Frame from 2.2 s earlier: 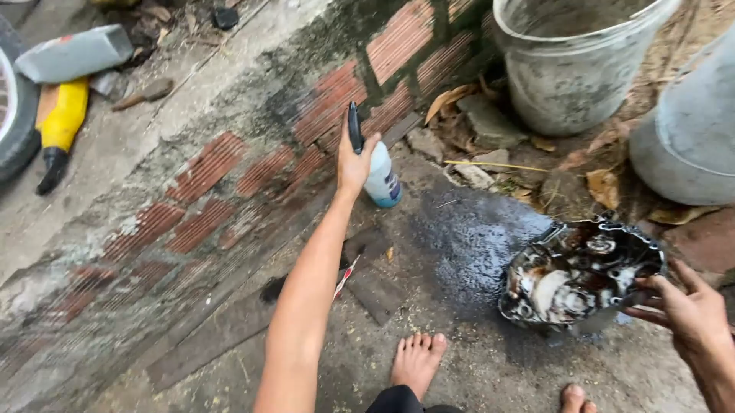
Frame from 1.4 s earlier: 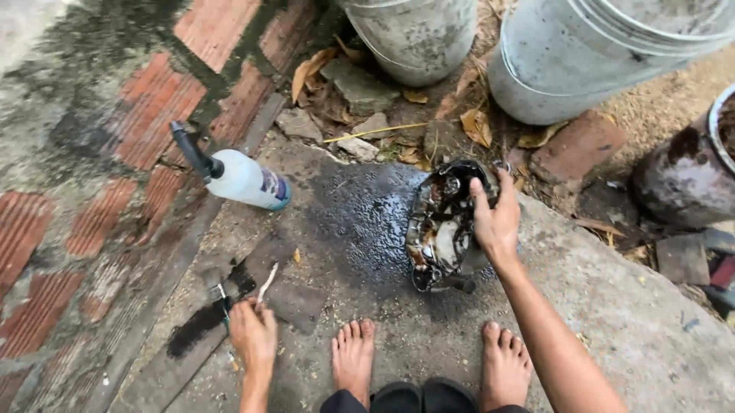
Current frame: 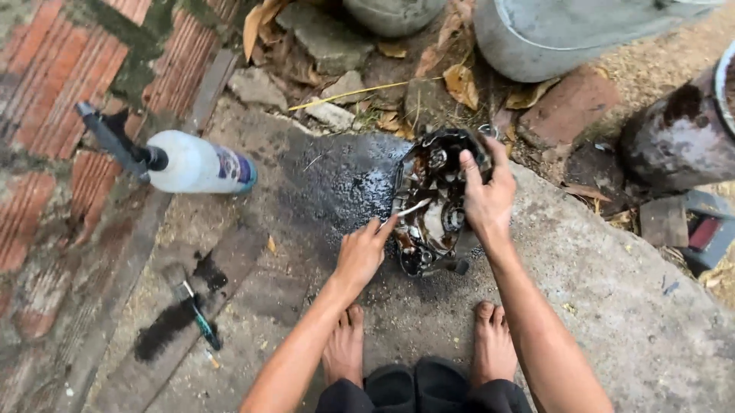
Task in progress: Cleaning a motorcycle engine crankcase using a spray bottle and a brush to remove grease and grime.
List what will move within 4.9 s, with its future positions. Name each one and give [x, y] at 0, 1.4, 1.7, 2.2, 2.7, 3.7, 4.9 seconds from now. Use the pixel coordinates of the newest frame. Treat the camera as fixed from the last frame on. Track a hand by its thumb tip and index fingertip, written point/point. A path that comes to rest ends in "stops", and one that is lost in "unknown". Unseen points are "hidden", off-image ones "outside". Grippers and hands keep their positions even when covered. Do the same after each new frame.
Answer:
red and white toothbrush: [405, 212] [392, 214] [402, 204] [409, 197] [392, 206] [404, 204] [400, 213]
left hand: [381, 245]/[397, 224] [364, 235]/[381, 220] [365, 225]/[383, 213] [372, 212]/[390, 207] [352, 225]/[371, 217] [358, 216]/[380, 211] [366, 239]/[385, 224]

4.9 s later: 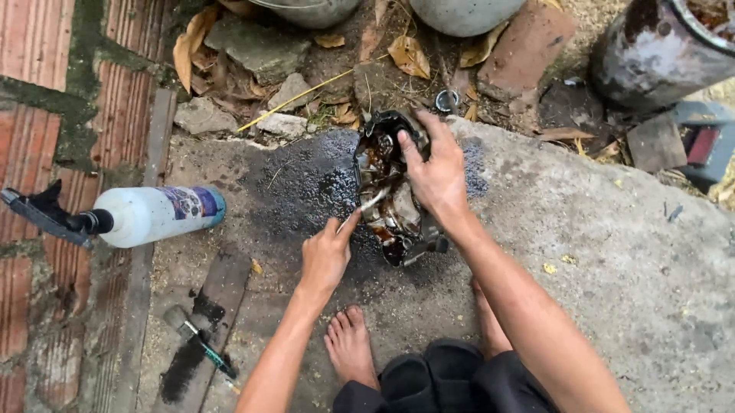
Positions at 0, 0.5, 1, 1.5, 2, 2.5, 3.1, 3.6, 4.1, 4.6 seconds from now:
red and white toothbrush: [367, 205] [389, 224] [384, 202] [382, 208] [377, 227] [367, 210] [358, 199] [369, 196] [350, 198] [351, 204]
left hand: [344, 237]/[360, 218] [374, 255]/[386, 237] [370, 235]/[383, 213] [364, 245]/[375, 218] [360, 268]/[370, 241] [349, 250]/[360, 224] [335, 212]/[341, 209] [346, 203]/[351, 204] [329, 210]/[332, 207] [333, 218]/[336, 216]

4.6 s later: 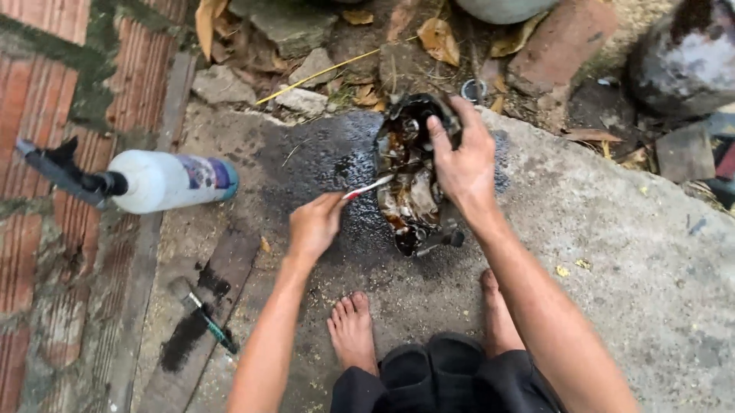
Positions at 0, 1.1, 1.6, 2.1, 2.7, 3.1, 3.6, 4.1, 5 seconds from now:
greasy metal crankcase cover: [415, 176] [415, 174] [416, 184] [418, 184] [420, 179] [418, 187] stops
red and white toothbrush: [364, 189] [373, 214] [380, 221] [394, 226] [389, 213] [399, 246] [388, 241] [378, 228] [385, 242]
left hand: [344, 202]/[347, 200] [369, 247]/[370, 251] [379, 249]/[378, 258] [391, 255]/[389, 263] [387, 241]/[379, 249] [391, 272]/[392, 285] [374, 271]/[374, 268] [375, 261]/[365, 260] [382, 275]/[372, 274]
right hand: [430, 119]/[441, 101] [430, 119]/[446, 99] [444, 136]/[453, 115] [444, 136]/[454, 115] [443, 135]/[453, 111] [441, 143]/[455, 119] [446, 142]/[460, 118] [450, 145]/[463, 121] [445, 151]/[456, 129]

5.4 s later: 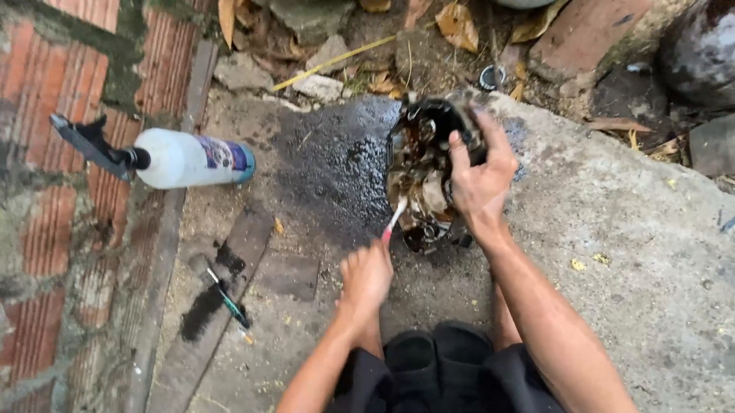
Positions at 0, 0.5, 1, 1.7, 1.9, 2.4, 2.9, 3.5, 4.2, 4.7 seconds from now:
greasy metal crankcase cover: [427, 176] [429, 179] [427, 178] [427, 179] [425, 176] [425, 178] [426, 179] [423, 178] [470, 141] [484, 176]
red and white toothbrush: [393, 220] [396, 244] [379, 222] [393, 206] [393, 198] [396, 202] [396, 202] [397, 203] [405, 180] [420, 199]
left hand: [388, 248]/[380, 254] [389, 272]/[380, 269] [372, 252]/[364, 251] [394, 237]/[387, 250] [394, 227]/[386, 238] [395, 227]/[387, 234] [396, 225]/[387, 235] [392, 234]/[385, 239] [390, 216]/[400, 198] [409, 232]/[411, 235]
right hand: [451, 135]/[465, 110] [455, 139]/[470, 116] [454, 139]/[469, 118] [456, 139]/[466, 117] [455, 136]/[465, 114] [452, 139]/[462, 118] [453, 139]/[460, 117] [456, 140]/[465, 112] [525, 157]/[572, 124] [535, 207]/[584, 166]

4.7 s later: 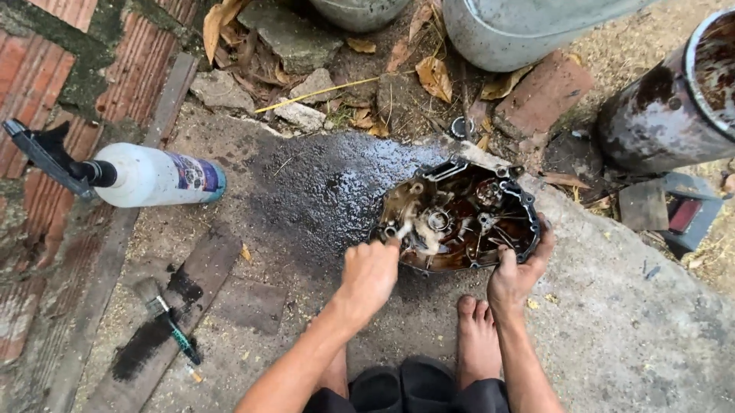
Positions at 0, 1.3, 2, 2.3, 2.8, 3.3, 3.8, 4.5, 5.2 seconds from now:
greasy metal crankcase cover: [459, 217] [457, 226] [450, 190] [450, 191] [449, 194] [449, 192] [450, 192] [445, 196] [437, 209]
red and white toothbrush: [400, 235] [393, 237] [408, 186] [417, 183] [404, 200] [400, 200] [409, 188] [394, 206] [375, 203]
left hand: [388, 267]/[389, 269] [363, 273]/[383, 242] [386, 197]/[395, 194] [380, 195]/[401, 190] [377, 214]/[393, 210] [377, 213]/[387, 207] [382, 203]/[400, 193] [385, 238]/[390, 224] [363, 248]/[370, 217]
right hand: [504, 250]/[548, 216] [498, 201]/[506, 186] [481, 158]/[492, 164] [480, 157]/[489, 161] [477, 156]/[487, 161] [468, 154]/[482, 160] [472, 155]/[485, 161] [495, 206]/[513, 181] [461, 229]/[480, 201]

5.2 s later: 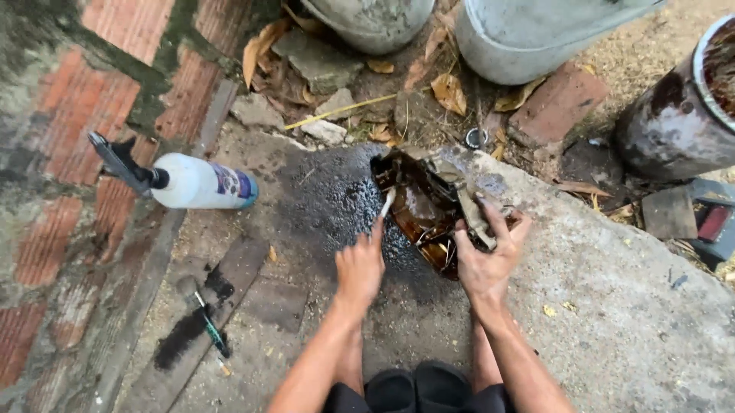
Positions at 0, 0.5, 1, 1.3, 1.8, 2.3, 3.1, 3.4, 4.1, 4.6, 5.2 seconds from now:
greasy metal crankcase cover: [439, 211] [415, 207] [403, 203] [399, 204] [400, 207] [395, 208] [404, 201] [406, 200] [409, 198] [408, 203] [412, 206]
red and white toothbrush: [385, 208] [370, 202] [382, 206] [378, 199] [387, 221] [389, 219] [373, 183] [370, 183] [373, 197] [392, 202] [392, 211]
left hand: [373, 249]/[380, 221] [363, 244]/[366, 212] [381, 254]/[379, 221] [375, 243]/[375, 213] [381, 266]/[384, 238] [387, 266]/[388, 236] [374, 228]/[371, 200] [369, 219]/[367, 192] [369, 234]/[368, 209] [389, 248]/[387, 215] [385, 254]/[393, 227]
right hand: [462, 230]/[478, 203] [427, 217]/[439, 184] [423, 209]/[440, 183] [425, 213]/[438, 180] [422, 211]/[435, 181] [412, 216]/[427, 182] [428, 209]/[443, 175] [427, 203]/[442, 169] [436, 203]/[448, 173] [436, 211]/[451, 178] [445, 215]/[461, 182]

